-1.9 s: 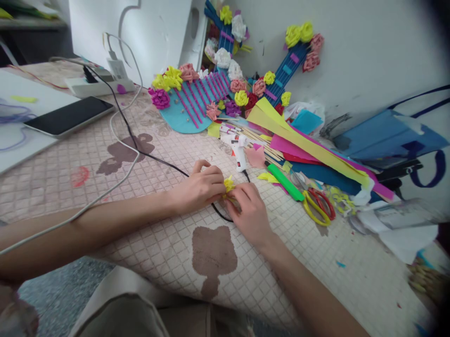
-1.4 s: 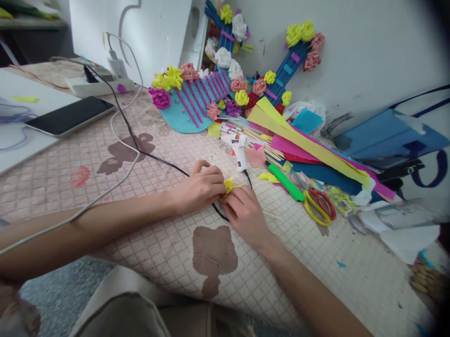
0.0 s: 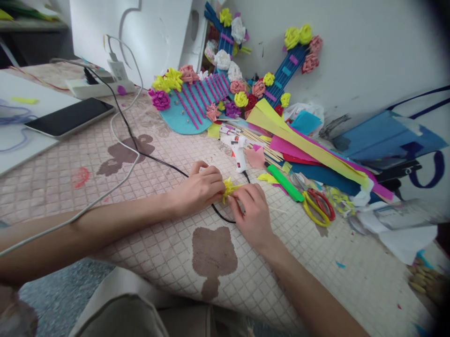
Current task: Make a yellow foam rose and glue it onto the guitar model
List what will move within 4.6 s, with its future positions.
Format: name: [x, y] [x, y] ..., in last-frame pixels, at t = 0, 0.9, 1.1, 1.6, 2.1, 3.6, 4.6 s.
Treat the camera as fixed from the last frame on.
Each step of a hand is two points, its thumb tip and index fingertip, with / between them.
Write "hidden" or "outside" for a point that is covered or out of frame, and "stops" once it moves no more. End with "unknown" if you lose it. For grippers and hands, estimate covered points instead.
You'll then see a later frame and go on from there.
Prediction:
wooden skewer: [260, 205] [259, 204] [258, 204] [257, 204] [255, 202] hidden [274, 195]
right hand: [230, 198]/[229, 203] [231, 201]/[231, 202] [229, 199]/[229, 202] [229, 197]/[228, 202] [229, 197]/[229, 200] [219, 205]/[220, 210] [282, 204]/[279, 200]

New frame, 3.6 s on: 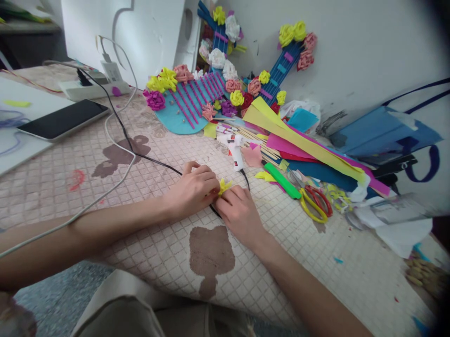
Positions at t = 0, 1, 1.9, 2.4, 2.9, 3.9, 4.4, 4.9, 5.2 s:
white hot glue gun: [234, 147] [234, 147] [251, 147] [267, 207] [259, 201] [263, 208] [272, 213] [273, 209] [270, 209]
left hand: [217, 191]/[214, 194] [218, 188]/[215, 193] [215, 190]/[215, 194] [215, 189]/[217, 194] [214, 187]/[217, 194] [217, 190]/[218, 194] [219, 188]/[216, 191] [216, 186]/[219, 181] [216, 186]/[220, 183]
right hand: [216, 204]/[218, 209] [280, 202]/[277, 198] [242, 160]/[243, 167] [261, 219]/[266, 224] [258, 213]/[267, 220] [258, 219]/[267, 227] [264, 226]/[264, 221] [264, 223]/[261, 222] [263, 222]/[259, 220]

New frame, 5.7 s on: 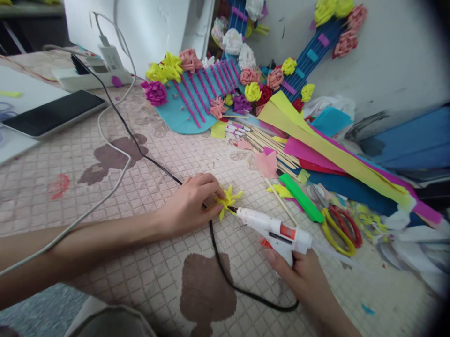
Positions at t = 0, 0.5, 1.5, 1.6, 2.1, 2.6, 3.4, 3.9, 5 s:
white hot glue gun: [276, 232] [287, 232] [287, 223] [288, 222] [291, 221] [291, 220] [292, 221] [292, 222] [258, 154]
left hand: [221, 205]/[225, 200] [218, 205]/[223, 200] [219, 203]/[223, 200] [219, 203]/[223, 200] [216, 203]/[225, 199] [215, 204]/[223, 204] [218, 201]/[224, 205] [216, 208]/[223, 204] [209, 201]/[218, 199]
right hand: [265, 249]/[261, 244] [274, 248]/[271, 247] [277, 238]/[270, 243] [277, 237]/[272, 245] [280, 236]/[276, 245] [281, 237]/[273, 241] [281, 238]/[271, 240] [281, 237]/[273, 243] [249, 164]/[249, 167]

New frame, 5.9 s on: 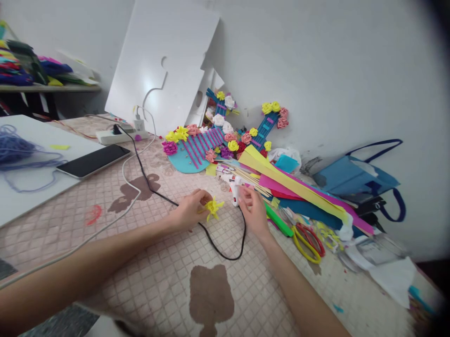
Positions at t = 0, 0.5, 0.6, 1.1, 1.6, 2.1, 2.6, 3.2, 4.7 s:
yellow foam flower: [213, 208] [229, 216] [232, 216] [228, 218] [228, 218] [226, 218] [225, 216] [224, 215] [224, 221]
wooden skewer: [274, 239] [274, 239] [274, 239] [274, 239] [274, 239] [274, 239] [274, 239] [274, 239] [255, 224]
left hand: [207, 211]/[211, 204] [222, 218]/[228, 209] [224, 220]/[230, 210] [224, 221]/[228, 210] [223, 221]/[226, 209] [220, 219]/[224, 207] [218, 218]/[222, 204] [219, 217]/[222, 203] [219, 222]/[225, 206]
right hand: [240, 200]/[242, 189] [247, 229]/[242, 220] [246, 230]/[241, 223] [239, 236]/[229, 231] [239, 235]/[229, 228] [251, 224]/[252, 234] [249, 225]/[254, 238] [251, 229]/[258, 244] [253, 226]/[249, 221]

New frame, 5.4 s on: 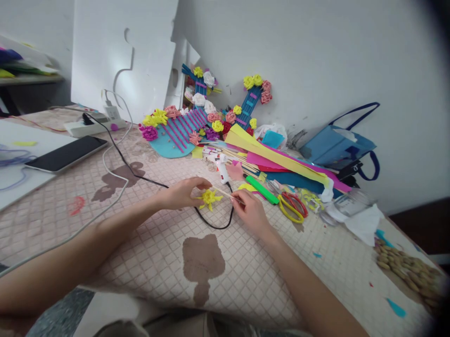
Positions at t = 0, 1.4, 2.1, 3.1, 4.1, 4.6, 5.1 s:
yellow foam flower: [210, 198] [211, 197] [215, 199] stops
wooden skewer: [229, 196] [226, 199] [221, 205] [223, 207] [223, 209] stops
left hand: [204, 202]/[211, 188] [201, 189]/[203, 191] [212, 209]/[216, 203] [217, 208]/[218, 208] [214, 205]/[211, 210] stops
right hand: [234, 200]/[230, 200] [232, 201]/[231, 203] [225, 205]/[223, 207] [223, 206]/[221, 207] [218, 208]/[215, 211] [218, 211]/[218, 211] [217, 212]/[219, 213]

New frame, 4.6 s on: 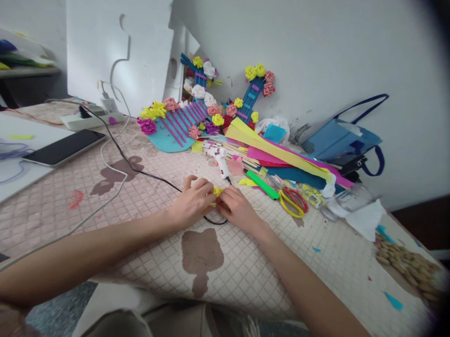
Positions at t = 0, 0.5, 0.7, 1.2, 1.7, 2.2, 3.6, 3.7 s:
wooden skewer: [222, 205] [222, 206] hidden hidden hidden [239, 203] hidden hidden

